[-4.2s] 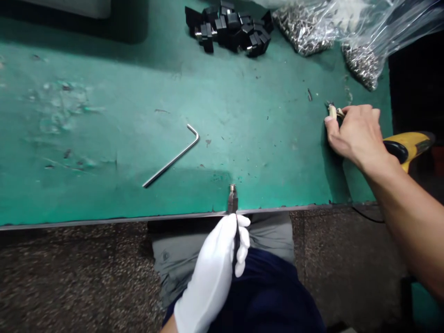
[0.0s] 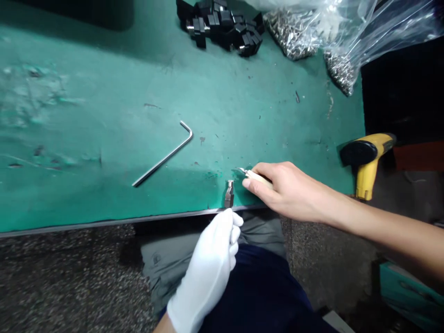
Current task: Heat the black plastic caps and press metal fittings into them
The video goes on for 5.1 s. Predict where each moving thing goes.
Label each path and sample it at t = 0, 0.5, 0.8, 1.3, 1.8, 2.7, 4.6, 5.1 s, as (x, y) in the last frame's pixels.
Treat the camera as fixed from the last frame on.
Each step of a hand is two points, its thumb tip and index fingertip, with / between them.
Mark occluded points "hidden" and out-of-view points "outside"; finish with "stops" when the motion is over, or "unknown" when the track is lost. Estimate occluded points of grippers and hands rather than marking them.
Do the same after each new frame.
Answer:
red and black pliers: (229, 203) (227, 209) (226, 210) (226, 211) (225, 211) (222, 211) hidden hidden
cream-handled cutters: (255, 177) (247, 182) (245, 182) (244, 183) (242, 184) (243, 185) hidden hidden
left hand: (236, 214)/(240, 227) (222, 208)/(237, 225) (221, 209)/(235, 226) (220, 207)/(234, 225) (218, 207)/(233, 225) (217, 210)/(234, 225) unknown
right hand: (248, 184)/(260, 193) (247, 188)/(249, 177) (246, 189)/(249, 177) (246, 192)/(247, 178) (244, 193)/(244, 180) (245, 194)/(239, 181) unknown

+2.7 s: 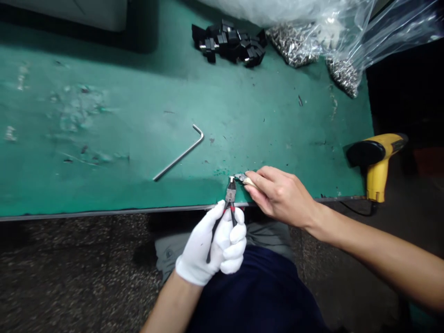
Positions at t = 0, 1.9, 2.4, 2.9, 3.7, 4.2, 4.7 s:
red and black pliers: (230, 205) hidden hidden (56, 246) outside outside outside
cream-handled cutters: (248, 181) hidden hidden (252, 112) (254, 135) stops
small metal fitting: (232, 179) hidden hidden (25, 209) outside hidden hidden

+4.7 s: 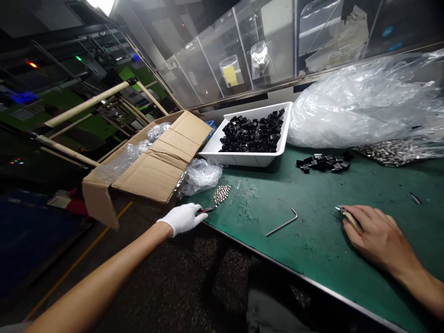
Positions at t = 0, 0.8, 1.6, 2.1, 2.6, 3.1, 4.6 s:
red and black pliers: (203, 212) (210, 211) (238, 218) (262, 224) (285, 210) (255, 230) (289, 166)
cream-handled cutters: (351, 219) (351, 217) outside (372, 225) (342, 199) (299, 183) (334, 188)
right hand: (346, 221)/(341, 209) (345, 218)/(340, 208) outside (384, 233)/(372, 232) (343, 203)/(338, 203) (297, 190)/(305, 188) (341, 197)/(341, 186)

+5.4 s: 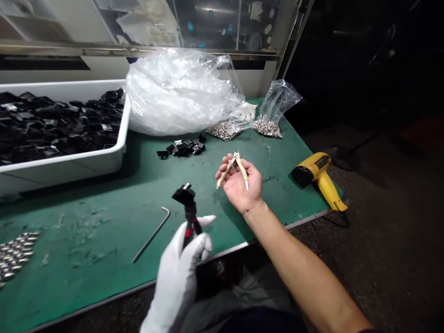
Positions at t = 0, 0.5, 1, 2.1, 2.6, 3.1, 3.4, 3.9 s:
red and black pliers: (191, 222) (248, 246) (312, 262) (145, 229) (147, 228) (168, 227) (169, 227) (147, 233)
cream-handled cutters: (234, 166) (270, 178) (380, 214) (255, 176) stops
black plastic cap: (184, 194) (237, 216) (316, 233) (128, 208) (135, 208) (159, 206) (159, 208) (149, 208)
yellow heat gun: (314, 169) (314, 169) (314, 169) (314, 169) (314, 168) (315, 190) (281, 198) (271, 210)
left hand: (205, 230)/(208, 219) (267, 261)/(266, 250) (327, 273)/(323, 268) (133, 232)/(164, 226) (135, 237)/(164, 229) (158, 229)/(182, 227) (158, 230)/(180, 229) (157, 232)/(155, 224)
right hand: (242, 160)/(232, 156) (277, 174)/(271, 166) (370, 216)/(366, 201) (306, 193)/(324, 176) (315, 185)/(326, 183) (304, 222)/(297, 214) (274, 228)/(265, 219) (264, 238)/(261, 239)

